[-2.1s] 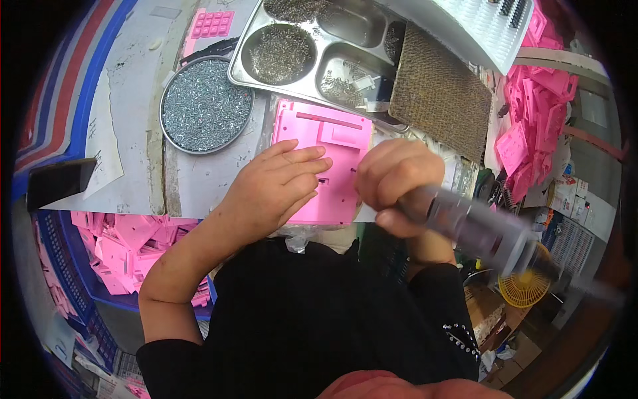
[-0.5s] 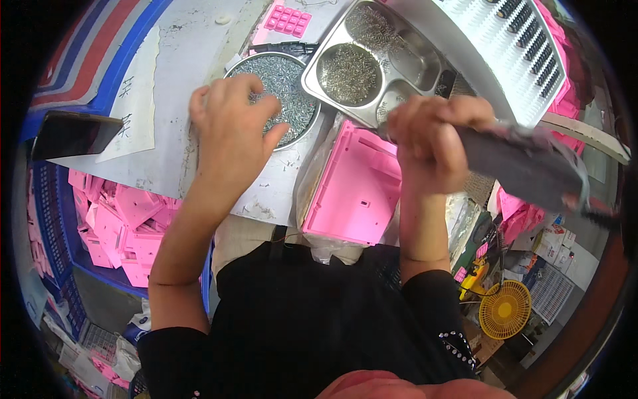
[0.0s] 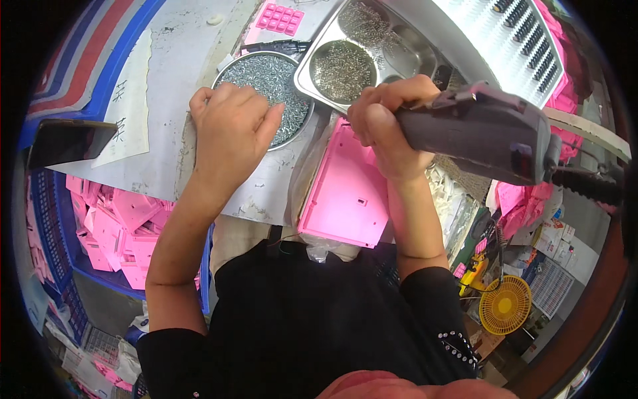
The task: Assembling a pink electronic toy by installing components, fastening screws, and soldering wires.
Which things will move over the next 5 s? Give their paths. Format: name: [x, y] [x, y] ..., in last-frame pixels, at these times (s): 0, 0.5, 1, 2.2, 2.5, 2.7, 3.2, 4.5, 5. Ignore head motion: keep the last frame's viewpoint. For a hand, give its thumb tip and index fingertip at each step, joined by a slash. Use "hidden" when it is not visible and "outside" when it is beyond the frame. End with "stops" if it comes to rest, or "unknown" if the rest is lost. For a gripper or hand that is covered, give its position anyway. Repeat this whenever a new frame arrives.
grey electric screwdriver: [469, 132] [467, 157] [478, 241] [441, 324] [436, 329] [421, 307] [437, 278] [481, 279] [470, 260]
left hand: [276, 113]/[263, 118] [303, 157]/[308, 152] [317, 178]/[316, 169] [307, 226]/[311, 219] [302, 231]/[311, 220] [291, 214]/[316, 200] [295, 213]/[321, 196] [348, 198]/[370, 185] [354, 200]/[373, 186]
right hand: [369, 108]/[389, 113] [372, 147]/[383, 125] [421, 249]/[419, 194] [394, 340]/[396, 290] [373, 331]/[381, 292] [341, 297]/[352, 272] [352, 279]/[355, 253] [423, 250]/[437, 233] [420, 241]/[431, 224]

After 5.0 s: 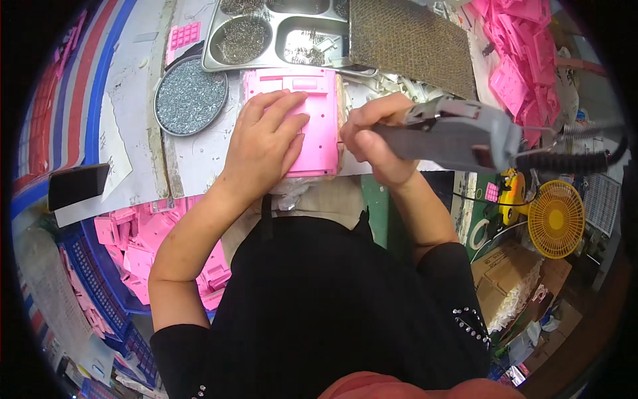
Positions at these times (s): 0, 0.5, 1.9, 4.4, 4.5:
grey electric screwdriver: [444, 138] [543, 90] outside hidden hidden
closed pink toy casing: [294, 123] [172, 195] hidden hidden hidden
left hand: [296, 136]/[305, 114] [166, 198]/[145, 196] unknown
right hand: [358, 136]/[363, 114] [497, 54]/[491, 33] [463, 25]/[498, 16] [343, 144]/[347, 135] [330, 185]/[331, 178]

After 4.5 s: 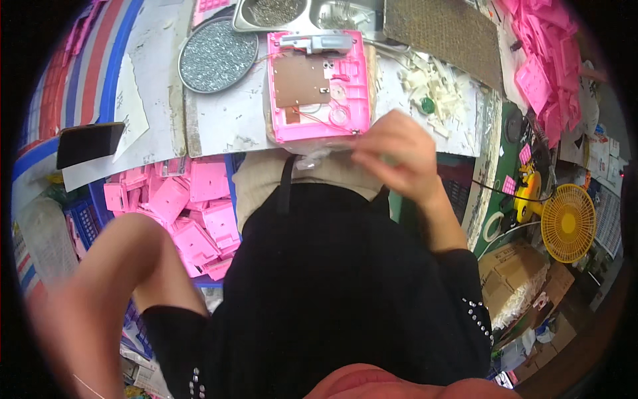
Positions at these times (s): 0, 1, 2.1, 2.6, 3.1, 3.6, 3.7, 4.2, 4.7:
open pink toy casing with circuit board and wires: [318, 85] [325, 85] [326, 99] [329, 101] [325, 97] [326, 95] [322, 96] [322, 96] [325, 90]
small round black speaker: hidden hidden hidden hidden [354, 117] [344, 122] stops
right hand: [359, 152]/[361, 144] [291, 145]/[287, 126] unknown

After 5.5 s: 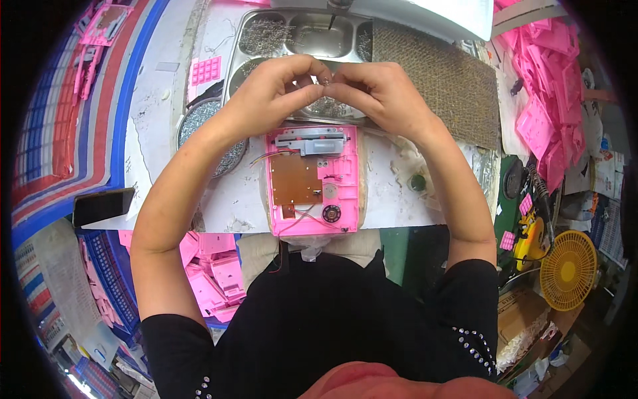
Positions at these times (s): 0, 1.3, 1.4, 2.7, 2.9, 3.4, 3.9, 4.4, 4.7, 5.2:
white plastic latch piece: hidden [326, 67] [328, 67] [323, 79] [322, 81] [313, 80] [305, 79] [348, 64] [358, 200] [362, 230]
small metal spring: [323, 84] hidden hidden [318, 71] [311, 66] [304, 70] [299, 62] [304, 152] [308, 205] hidden
left hand: [318, 89]/[322, 85] [313, 59]/[304, 96] [314, 62]/[302, 99] [304, 56]/[312, 73] [302, 62]/[295, 91] [295, 55]/[293, 78] [291, 54]/[288, 85] [271, 92]/[259, 106] [300, 204]/[307, 201] [328, 215]/[334, 210]
right hand: [330, 92]/[336, 86] [325, 88]/[338, 78] [328, 91]/[338, 80] [314, 56]/[322, 99] [315, 60]/[321, 83] [319, 85]/[337, 70] [305, 64]/[319, 79] [343, 75]/[348, 61] [361, 217]/[359, 191] [370, 230]/[363, 213]

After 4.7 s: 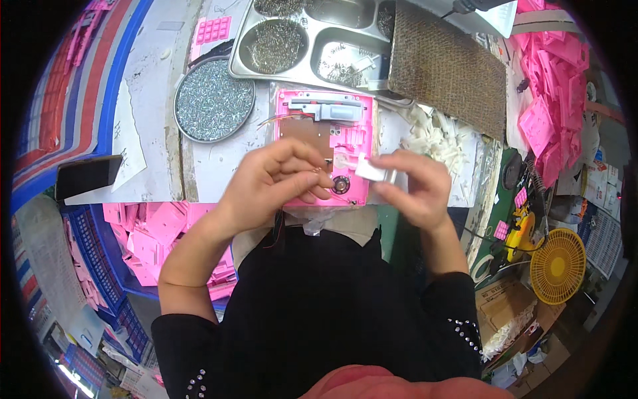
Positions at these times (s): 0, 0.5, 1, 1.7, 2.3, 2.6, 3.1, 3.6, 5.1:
white plastic latch piece: [374, 171] [375, 202] [395, 174] [349, 163] stops
small silver motor: hidden hidden hidden hidden hidden [487, 142] [430, 178] [428, 180] [426, 162]
small metal spring: [320, 173] hidden hidden [329, 159] hidden hidden hidden hidden hidden
left hand: [312, 170]/[319, 168] [339, 184]/[344, 181] [341, 154]/[342, 147] [318, 160]/[318, 150] [317, 176]/[323, 169] [315, 176]/[321, 169] [419, 173]/[412, 162] [408, 151]/[409, 144] [414, 89]/[415, 85]
right hand: [374, 189]/[374, 162] [380, 204]/[377, 185] [396, 184]/[402, 161] [358, 175]/[357, 159] [486, 157]/[488, 155] [479, 138]/[486, 138] [430, 190]/[440, 174] [419, 190]/[430, 157] [426, 168]/[427, 147]

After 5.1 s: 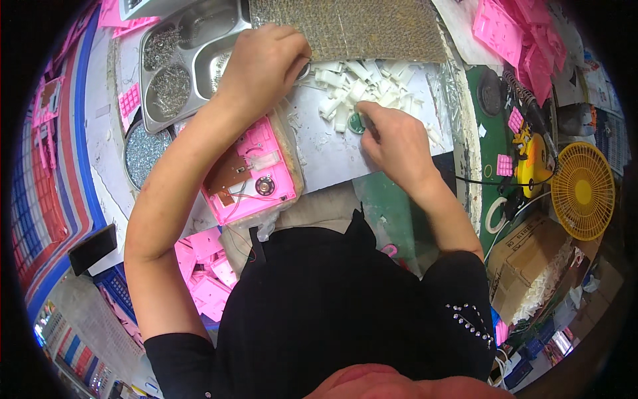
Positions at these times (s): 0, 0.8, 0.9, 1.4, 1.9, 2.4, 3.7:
small silver motor: [367, 122] [376, 120] [373, 118] [312, 120] [382, 118] [294, 168] [266, 187]
left hand: [305, 56]/[302, 51] [294, 76]/[303, 70] [288, 91]/[297, 82] [245, 153]/[248, 141] [249, 176]/[248, 168] [276, 190]/[266, 171] [251, 191]/[239, 188]
right hand: [370, 129]/[361, 106] [376, 137]/[371, 102] [370, 138]/[368, 100] [318, 133]/[296, 106] [381, 131]/[378, 106] [297, 184]/[282, 150] [275, 200]/[266, 178]

